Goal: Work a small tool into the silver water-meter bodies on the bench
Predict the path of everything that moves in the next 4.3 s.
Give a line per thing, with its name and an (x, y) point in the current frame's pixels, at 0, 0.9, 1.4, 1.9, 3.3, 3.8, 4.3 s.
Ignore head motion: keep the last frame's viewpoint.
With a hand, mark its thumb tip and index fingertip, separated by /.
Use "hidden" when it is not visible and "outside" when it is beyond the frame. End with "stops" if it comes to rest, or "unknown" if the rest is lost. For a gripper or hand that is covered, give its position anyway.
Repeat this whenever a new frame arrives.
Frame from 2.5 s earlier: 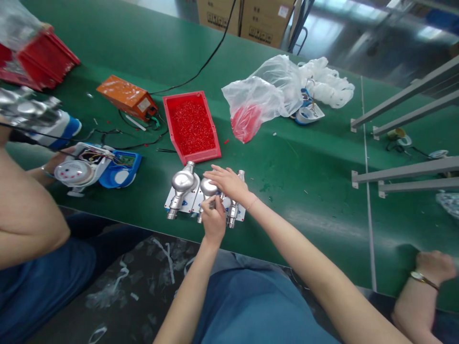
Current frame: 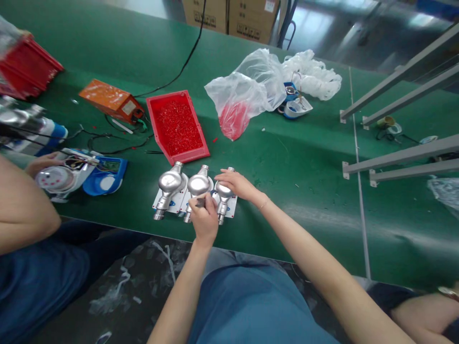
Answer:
small blue-handled pliers: (202, 202) (221, 222) (225, 222) (223, 222) (164, 160) (160, 163) (160, 163)
left hand: (216, 196)/(212, 197) (235, 216)/(231, 216) (235, 223)/(231, 224) (233, 221)/(229, 221) (148, 167)/(148, 159) (179, 190)/(159, 168) (193, 195)/(183, 181)

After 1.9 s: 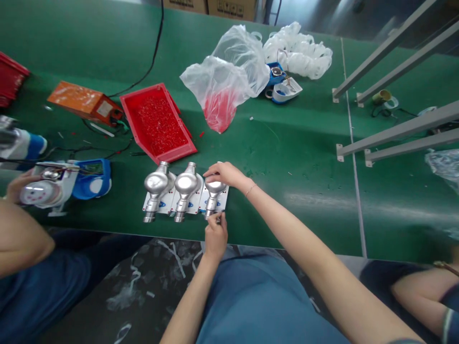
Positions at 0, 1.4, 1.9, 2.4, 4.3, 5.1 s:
small blue-handled pliers: (217, 221) (151, 164) (147, 167) stops
silver and blue water meter: (186, 190) (186, 190) (186, 190) (180, 191) (250, 205) (348, 209)
silver and blue water meter: (214, 192) hidden hidden (208, 193) hidden (381, 213)
left hand: (221, 220)/(218, 221) (127, 174)/(127, 166) (164, 194)/(143, 173) (178, 198)/(166, 185) (255, 205)/(245, 188) (352, 214)/(337, 200)

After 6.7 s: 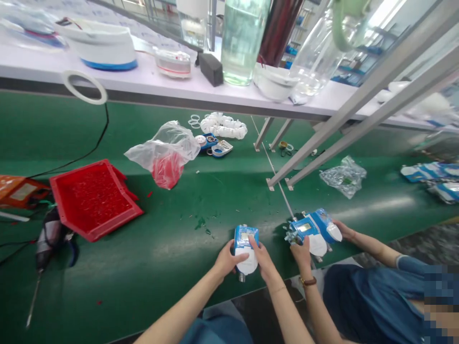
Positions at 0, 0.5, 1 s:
silver and blue water meter: (246, 249) (296, 223) (296, 224)
left hand: (251, 253)/(241, 240) (302, 227)/(288, 222) (265, 238)/(258, 224)
right hand: (277, 231)/(271, 231) (350, 217)/(334, 217) (279, 241)/(280, 231)

